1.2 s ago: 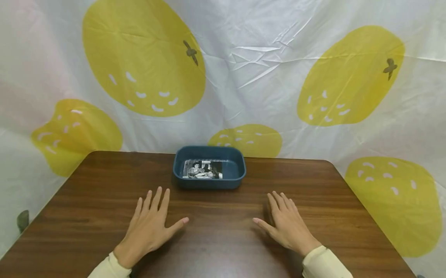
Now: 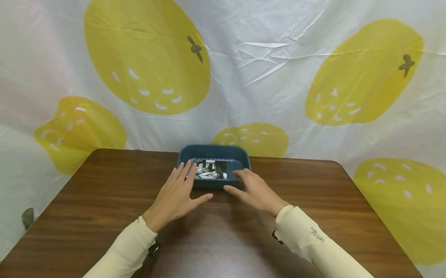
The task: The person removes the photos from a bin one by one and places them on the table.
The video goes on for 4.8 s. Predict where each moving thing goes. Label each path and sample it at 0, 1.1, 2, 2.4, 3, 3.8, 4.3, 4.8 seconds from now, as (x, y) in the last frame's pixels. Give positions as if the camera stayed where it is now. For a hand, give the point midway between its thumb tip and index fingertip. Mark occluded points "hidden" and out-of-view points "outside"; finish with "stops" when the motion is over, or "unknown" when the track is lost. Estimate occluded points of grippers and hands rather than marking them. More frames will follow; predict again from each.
black-and-white photo of a seated group: (208, 169) (208, 169) (207, 169) (207, 169) (207, 169) (207, 168) (211, 166) (225, 162)
left hand: (207, 177) (203, 166) (200, 166) unknown
right hand: (231, 177) (227, 163) (222, 163) (223, 161) (221, 163) (225, 159) (228, 154) (243, 151)

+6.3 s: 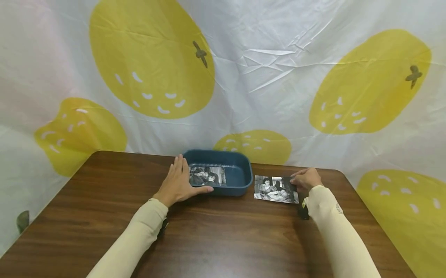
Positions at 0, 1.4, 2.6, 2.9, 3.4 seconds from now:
right hand: (290, 178) (283, 174) (227, 167) stops

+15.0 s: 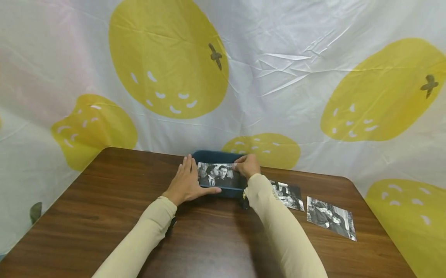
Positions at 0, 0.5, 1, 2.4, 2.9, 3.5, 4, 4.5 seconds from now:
black-and-white photo of two men: (218, 175) (222, 175) (234, 168) (276, 213) (245, 219) (227, 221) stops
right hand: (236, 165) (238, 162) (252, 157) (289, 197) (260, 201) (246, 204) (249, 203) (236, 176)

